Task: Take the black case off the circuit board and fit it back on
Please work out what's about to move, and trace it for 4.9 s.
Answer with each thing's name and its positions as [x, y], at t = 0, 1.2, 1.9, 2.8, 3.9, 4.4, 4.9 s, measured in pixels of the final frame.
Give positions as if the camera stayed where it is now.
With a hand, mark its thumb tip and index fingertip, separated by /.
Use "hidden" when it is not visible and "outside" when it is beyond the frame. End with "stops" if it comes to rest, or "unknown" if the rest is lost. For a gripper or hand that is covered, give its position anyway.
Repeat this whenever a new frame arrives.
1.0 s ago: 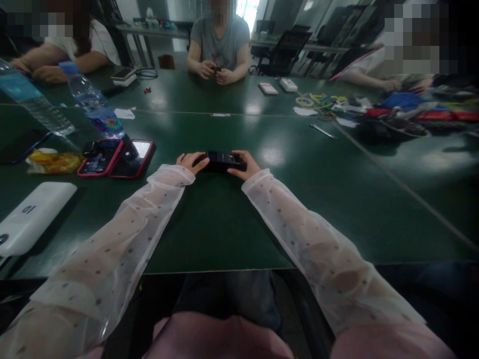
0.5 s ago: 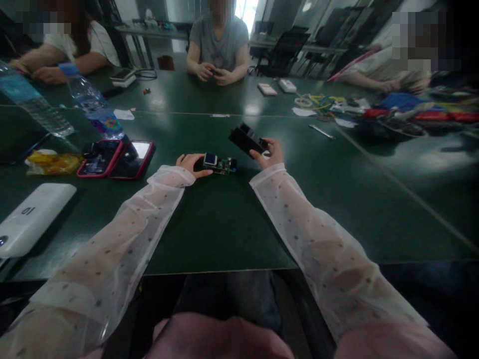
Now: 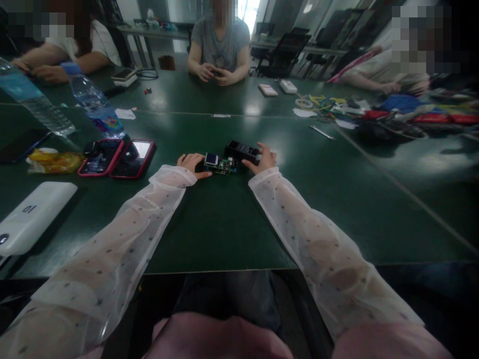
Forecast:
black plastic case: [243, 153] [243, 149] [226, 157] [220, 165] [221, 170] [222, 168] [223, 163]
left hand: [210, 174]/[206, 161] [210, 173]/[206, 161] [211, 166]/[204, 153] [210, 163]/[208, 158] stops
right hand: [243, 163]/[256, 144] [244, 158]/[252, 145] [229, 170]/[233, 151] unknown

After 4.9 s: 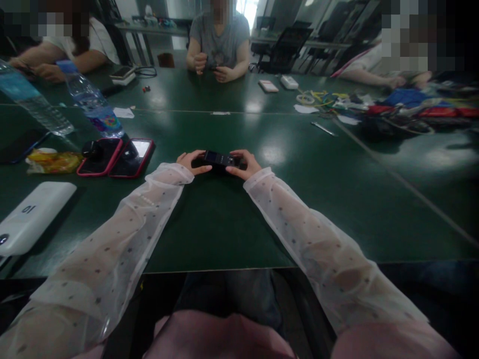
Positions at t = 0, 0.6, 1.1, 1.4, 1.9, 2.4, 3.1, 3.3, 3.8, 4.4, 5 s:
black plastic case: [222, 161] [246, 145] [241, 151] [241, 152] [242, 151] [241, 147] [222, 164] [221, 169] stops
right hand: [227, 170]/[230, 156] [246, 152]/[254, 143] [240, 160]/[249, 144] [240, 161]/[249, 145] [242, 160]/[253, 143] [242, 155]/[251, 143] [225, 176]/[226, 159] [225, 179]/[224, 161] [229, 163]/[229, 158] stops

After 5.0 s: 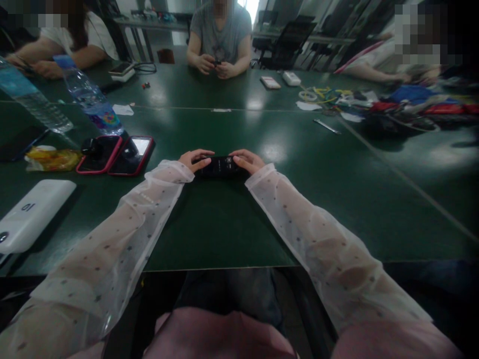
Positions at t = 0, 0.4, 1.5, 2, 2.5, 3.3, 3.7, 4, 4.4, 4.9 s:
black plastic case: [220, 166] [221, 165] [222, 161] [246, 145] [242, 149] [239, 151] [240, 150] [238, 151] [239, 139] [226, 154]
left hand: [212, 160]/[214, 154] [210, 160]/[212, 150] [209, 173]/[208, 152] stops
right hand: [233, 158]/[231, 157] [232, 158]/[232, 157] [223, 173]/[228, 157] [245, 150]/[254, 142] [240, 157]/[249, 146] [238, 158]/[246, 146] [239, 158]/[247, 144] [239, 161]/[245, 145] [239, 152]/[249, 134] [227, 163]/[233, 145]

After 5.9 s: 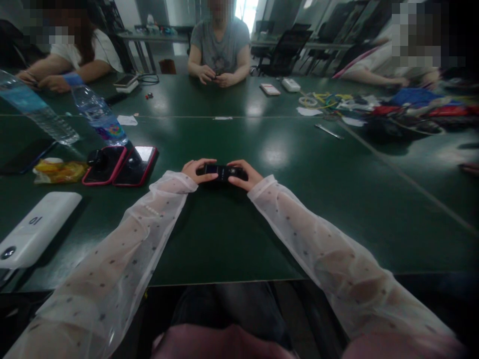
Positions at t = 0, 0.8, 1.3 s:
left hand: [217, 176]/[215, 162] [216, 186]/[219, 162] [214, 186]/[218, 164]

